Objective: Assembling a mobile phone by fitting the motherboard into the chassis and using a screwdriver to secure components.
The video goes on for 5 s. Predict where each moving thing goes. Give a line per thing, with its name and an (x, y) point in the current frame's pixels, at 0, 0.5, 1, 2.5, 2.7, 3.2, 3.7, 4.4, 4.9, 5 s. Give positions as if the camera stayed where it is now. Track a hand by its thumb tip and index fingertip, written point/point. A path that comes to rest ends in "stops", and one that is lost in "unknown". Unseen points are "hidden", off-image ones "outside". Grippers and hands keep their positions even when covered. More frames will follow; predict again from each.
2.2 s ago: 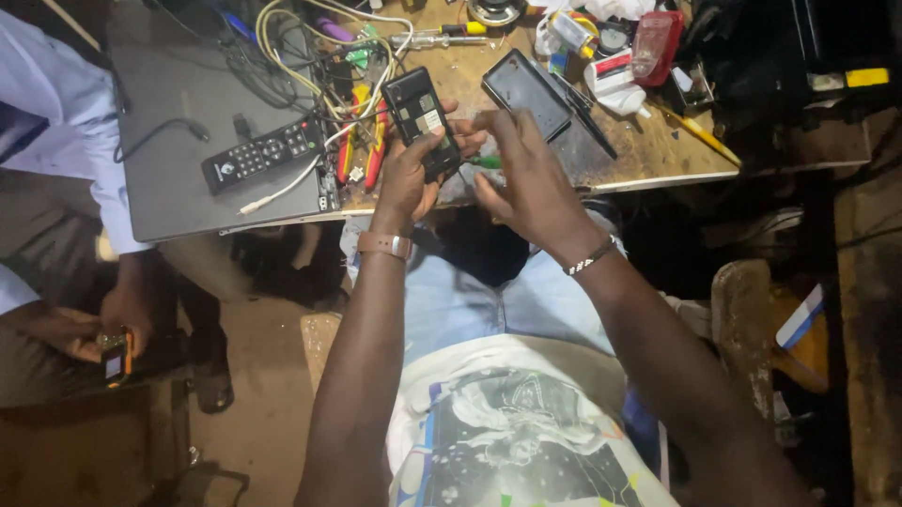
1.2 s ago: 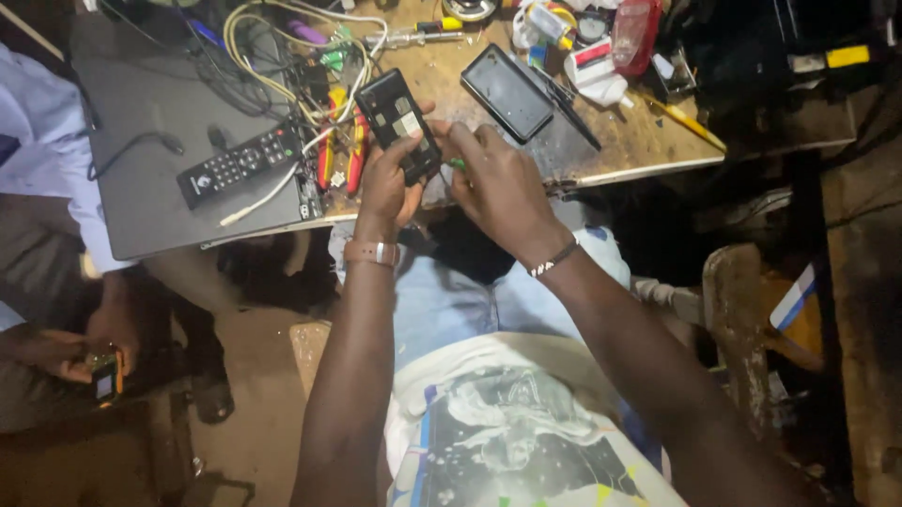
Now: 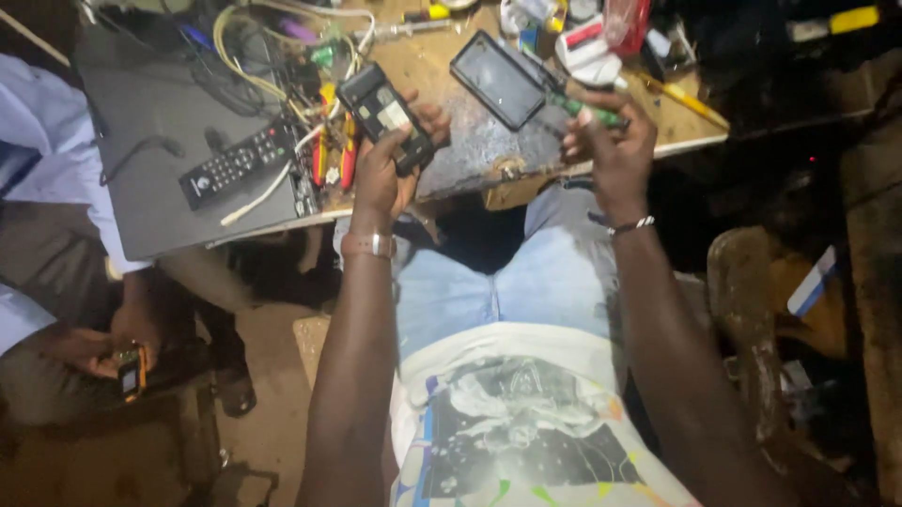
black mobile phone with open back: (385, 118) (390, 122) (409, 133) (410, 131) (415, 134) (413, 142) stops
green-handled screwdriver: (575, 107) (560, 116) (572, 115) (456, 141) (461, 140) (463, 145) (453, 154) (434, 149) (445, 136) (435, 142)
left hand: (408, 129)/(415, 96) (411, 124)/(418, 98) (346, 124)/(424, 111) (365, 119)/(427, 96) (364, 119)/(395, 80) (362, 114)/(436, 94) (371, 119)/(441, 114) (389, 119)/(385, 78) (388, 121)/(431, 112) (388, 120)/(389, 77)
right hand: (583, 112)/(584, 101) (566, 121)/(563, 106) (579, 124)/(582, 105) (457, 145)/(456, 131) (464, 144)/(461, 128) (464, 149)/(463, 133) (451, 161)/(451, 149) (433, 142)/(428, 119) (408, 133)/(418, 110) (404, 154)/(404, 87)

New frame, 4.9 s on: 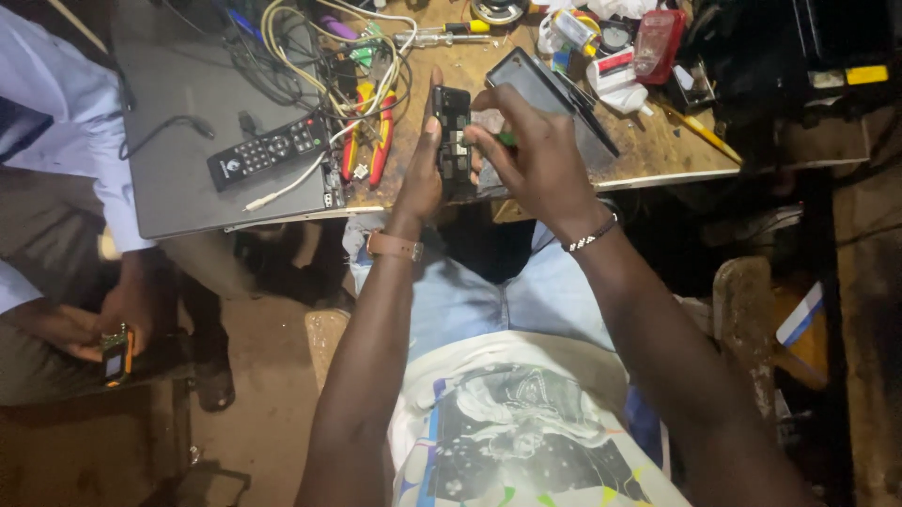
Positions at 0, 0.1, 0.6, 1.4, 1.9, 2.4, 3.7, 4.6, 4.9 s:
black mobile phone with open back: (452, 141) (452, 143) (451, 141) (450, 137) (454, 143) (443, 135) (443, 136) (642, 165) (629, 156)
green-handled screwdriver: (498, 138) (488, 142) (493, 139) (487, 146) (490, 140) (586, 118) (595, 122) (742, 223) (738, 192)
left hand: (430, 120)/(469, 116) (433, 119)/(434, 78) (432, 117)/(428, 78) (429, 116)/(441, 84) (432, 116)/(434, 78) (417, 115)/(422, 79) (432, 120)/(448, 108) (652, 155)/(658, 115) (635, 159)/(639, 163)
right hand: (462, 132)/(474, 111) (456, 151)/(466, 87) (476, 146)/(472, 99) (448, 144)/(469, 120) (463, 121)/(477, 120) (595, 116)/(589, 105) (611, 117)/(599, 109) (757, 230)/(756, 224) (742, 212)/(755, 202)

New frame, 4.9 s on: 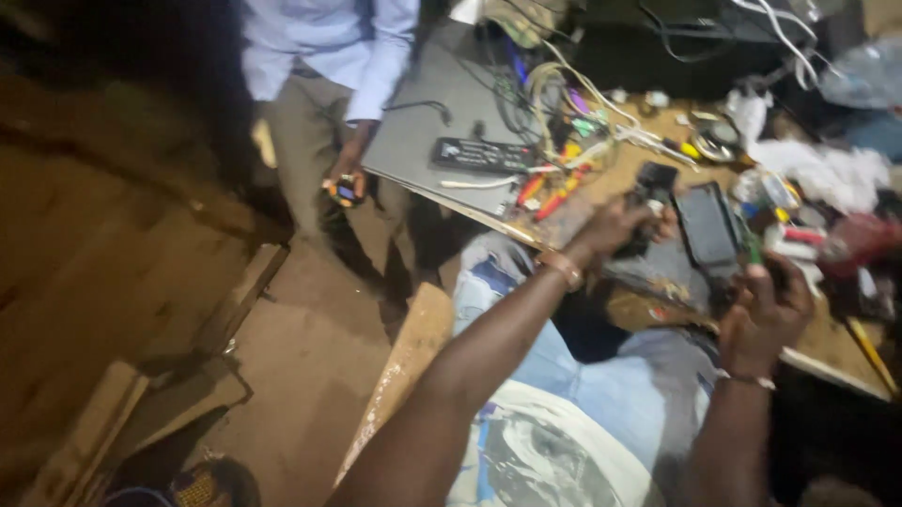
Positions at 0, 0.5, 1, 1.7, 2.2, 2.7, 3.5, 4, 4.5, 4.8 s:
black mobile phone with open back: (647, 207) (510, 185) stops
green-handled screwdriver: (753, 249) (598, 198) (593, 191) stops
left hand: (652, 210)/(656, 215) (521, 195)/(540, 163) (520, 191)/(543, 152) (519, 191)/(543, 154) (521, 190)/(546, 158) (522, 188)/(545, 158) (522, 184)/(545, 159) stops
right hand: (757, 268)/(769, 259) (595, 204)/(600, 184) (593, 197)/(593, 178) (587, 197)/(588, 179) stops

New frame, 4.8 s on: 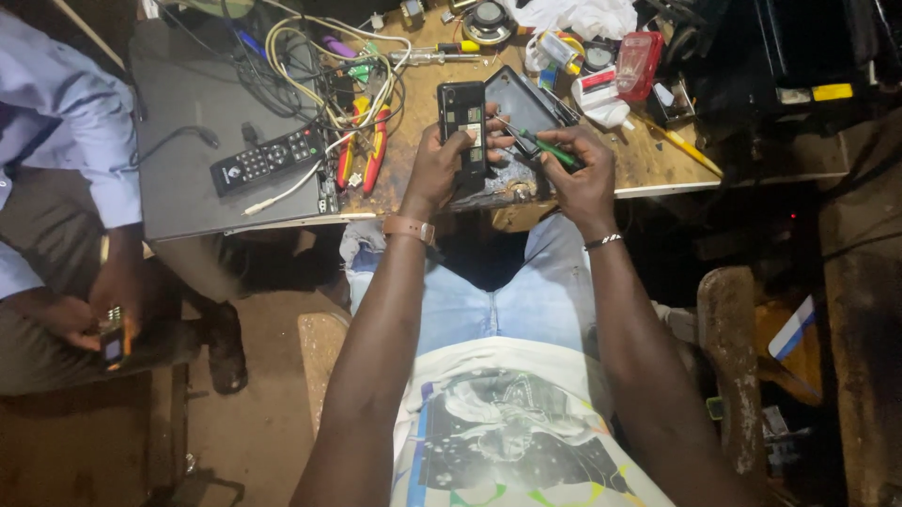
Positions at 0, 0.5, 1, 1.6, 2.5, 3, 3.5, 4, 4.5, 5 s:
green-handled screwdriver: (545, 146) (545, 146) (550, 147) (549, 158) (549, 153) (547, 154) (546, 154) (545, 155) (542, 151) (519, 145)
left hand: (477, 135)/(496, 108) (477, 133)/(494, 105) (470, 125)/(483, 97) (469, 121)/(469, 117) (480, 132)/(475, 116) (477, 137)/(476, 117) (478, 137)/(479, 116) stops
right hand: (542, 150)/(539, 133) (543, 151)/(540, 134) (557, 149)/(550, 138) (547, 163)/(548, 146) (550, 154)/(547, 142) (545, 154)/(545, 141) (546, 154)/(545, 143) (544, 156)/(543, 145) (536, 152)/(536, 139) (516, 160)/(514, 114)

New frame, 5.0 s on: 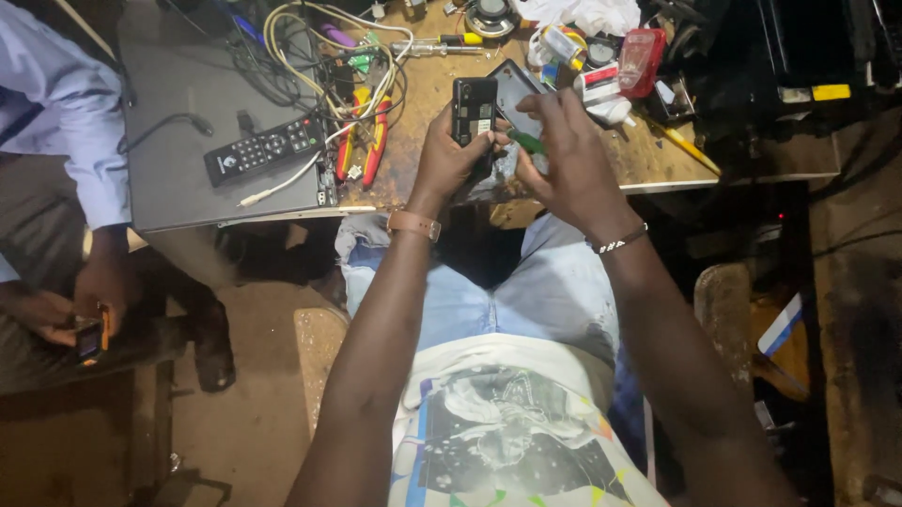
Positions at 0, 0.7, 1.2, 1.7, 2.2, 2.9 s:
green-handled screwdriver: (526, 141) (505, 130) (515, 135) (520, 132) stops
right hand: (522, 156)/(522, 109) (513, 124)/(518, 110) (506, 140)/(510, 97) (515, 146)/(517, 105) (521, 145)/(511, 102) (526, 133)/(495, 90)

